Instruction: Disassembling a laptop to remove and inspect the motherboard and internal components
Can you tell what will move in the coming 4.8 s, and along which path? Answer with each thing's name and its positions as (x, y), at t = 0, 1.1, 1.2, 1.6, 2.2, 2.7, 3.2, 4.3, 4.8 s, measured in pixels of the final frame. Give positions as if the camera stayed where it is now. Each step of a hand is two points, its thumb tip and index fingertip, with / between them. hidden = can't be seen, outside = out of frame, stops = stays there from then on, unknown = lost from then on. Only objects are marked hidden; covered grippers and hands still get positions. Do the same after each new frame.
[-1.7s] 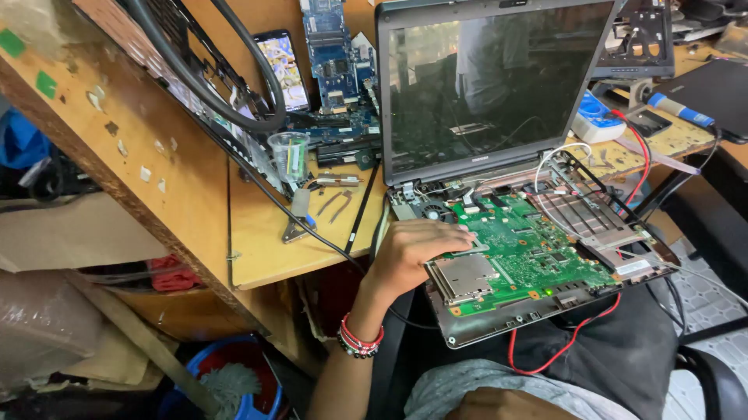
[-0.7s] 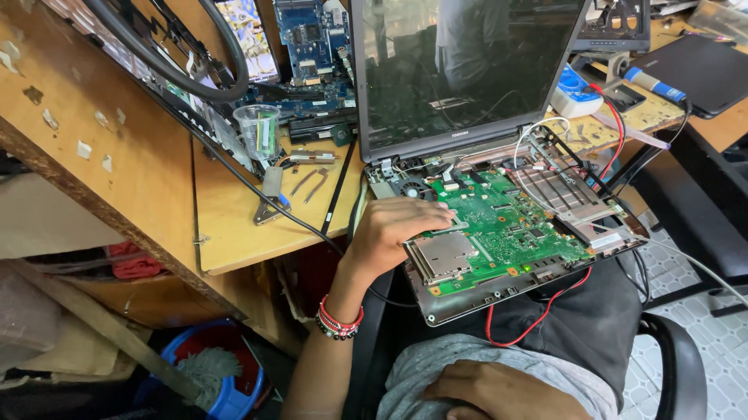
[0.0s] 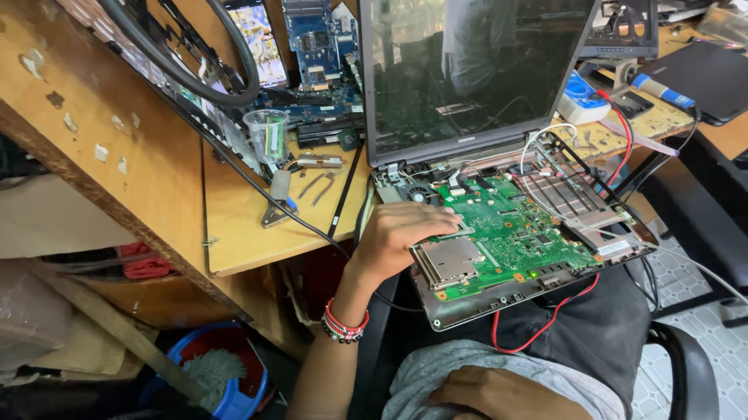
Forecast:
right hand: (442, 417)/(425, 402) (448, 396)/(431, 386) (453, 389)/(438, 380) (462, 381)/(451, 374) (500, 167)/(473, 159) (471, 167)/(438, 167) (472, 171)/(435, 166) (473, 166)/(440, 161) (461, 168)/(447, 171)

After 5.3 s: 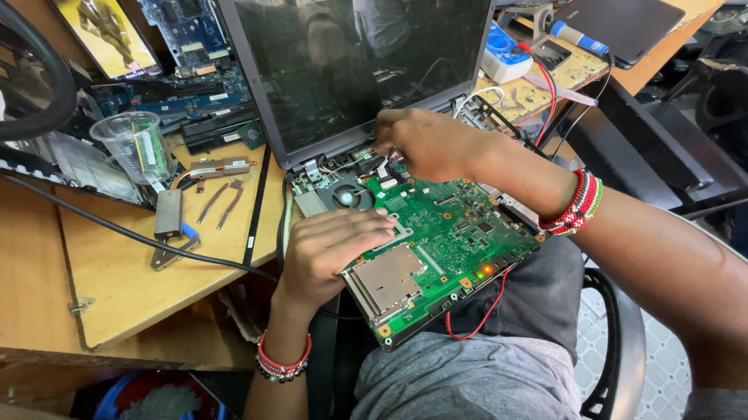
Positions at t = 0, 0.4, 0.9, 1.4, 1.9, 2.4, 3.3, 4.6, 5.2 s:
left hand: (394, 253)/(393, 242) (392, 252)/(393, 241) (391, 247)/(393, 240) (381, 248)/(393, 238) (379, 239)/(396, 238) (385, 243)/(398, 240) (385, 244)/(400, 241) (379, 235)/(393, 235) (387, 239)/(394, 236)
right hand: (396, 151)/(383, 159) (397, 148)/(381, 159) (397, 151)/(378, 154) (407, 142)/(338, 83) (431, 41)/outside (384, 87)/outside (399, 65)/(406, 33) (524, 299)/(537, 274) (446, 330)/(496, 286)

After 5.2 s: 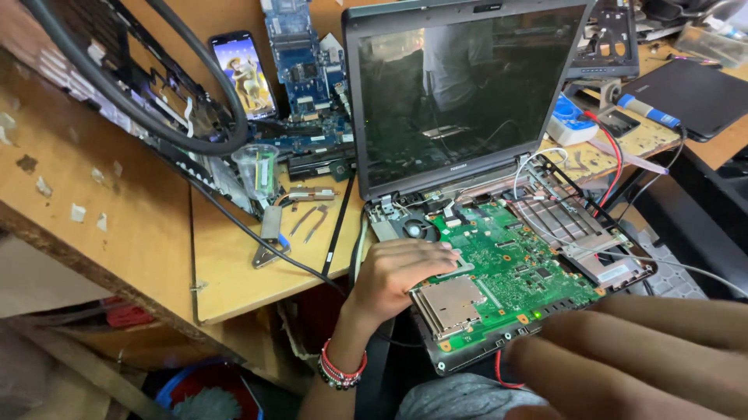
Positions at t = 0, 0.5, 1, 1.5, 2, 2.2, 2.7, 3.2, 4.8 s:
green laptop motherboard: (503, 268) (503, 268) (503, 268) (503, 268) (503, 268) (503, 268) (503, 268) (503, 268) (490, 206)
black power cable: hidden hidden hidden hidden (622, 211) (601, 200) (591, 204) (593, 199) (664, 240)
left hand: (450, 271)/(457, 268) (448, 270)/(458, 271) (457, 289)/(456, 273) (441, 272)/(454, 275) (440, 273)/(454, 277) (437, 272)/(454, 277) (444, 281)/(453, 277) (440, 274)/(454, 277) (452, 228)/(437, 179)
right hand: (507, 344)/(554, 312) outside unknown

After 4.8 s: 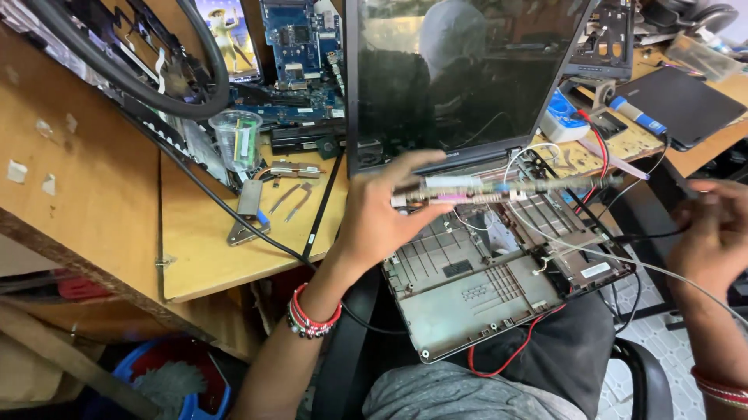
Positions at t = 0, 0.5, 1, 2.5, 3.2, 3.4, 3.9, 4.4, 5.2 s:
green laptop motherboard: (491, 189) (454, 132) (453, 127) (455, 132) (458, 132) (459, 131) (464, 128) (459, 132) (456, 132)
heatsink with copper pipe and perforated plate: (438, 198) (435, 153) (434, 147) (436, 146) (436, 149) (435, 148) (437, 144) (436, 148) (434, 150)
black power cable: (660, 234) (662, 288) hidden hidden hidden hidden hidden hidden hidden
left hand: (451, 209)/(442, 155) (431, 151)/(385, 100) (430, 146)/(376, 91) (392, 150)/(399, 153) (406, 203)/(363, 192) (391, 194)/(367, 199) (400, 195)/(376, 178) (398, 184)/(374, 156) (394, 182)/(392, 152)

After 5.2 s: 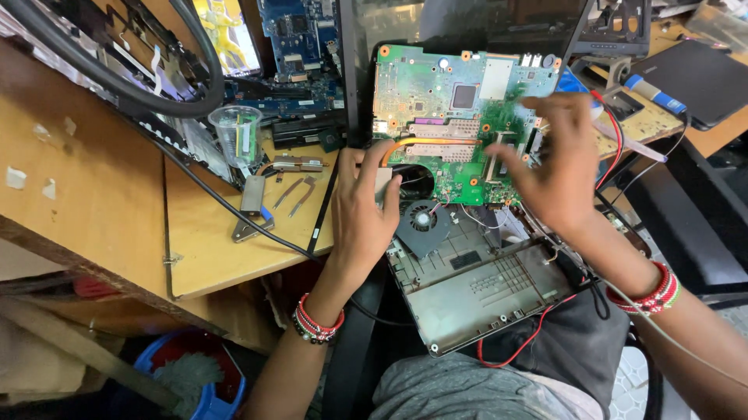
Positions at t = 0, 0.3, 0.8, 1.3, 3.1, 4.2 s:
heatsink with copper pipe and perforated plate: (435, 141) (435, 142) (435, 142) (438, 141) (258, 300) (208, 252)
left hand: (394, 176)/(391, 145) (395, 177)/(391, 148) (394, 177)/(392, 148) (406, 180)/(367, 150) (203, 261)/(226, 240) (301, 201)/(308, 188)
right hand: (483, 147)/(524, 103) (456, 164)/(475, 112) (458, 166)/(480, 117) (456, 167)/(481, 115) (623, 162)/(618, 164) (424, 202)/(445, 212)

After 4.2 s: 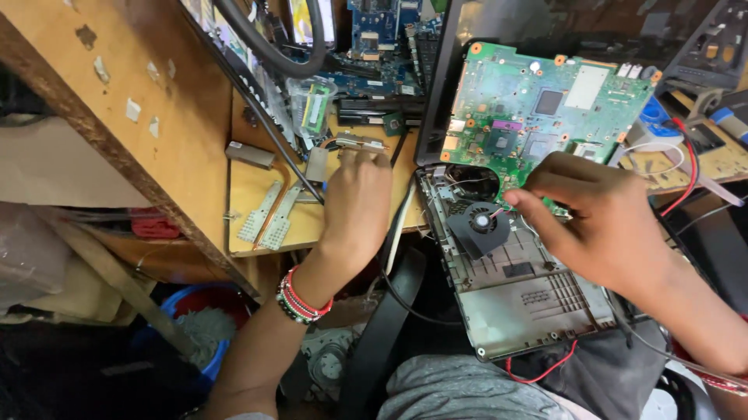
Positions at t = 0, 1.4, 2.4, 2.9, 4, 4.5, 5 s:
metal tweezers: hidden (535, 131) (524, 126) (520, 128) hidden (525, 131) (526, 137)
left hand: (361, 176)/(370, 164) (484, 161)/(450, 95) (487, 160)/(454, 96) (486, 163)/(450, 95) (488, 163)/(456, 97) (489, 163)/(453, 100) (485, 163)/(457, 104)
right hand: (510, 195)/(527, 210) (531, 129)/(533, 129) (563, 125)/(529, 121) (546, 138)/(513, 125) (552, 130)/(530, 129) (531, 134)/(526, 128) (546, 134)/(528, 137)

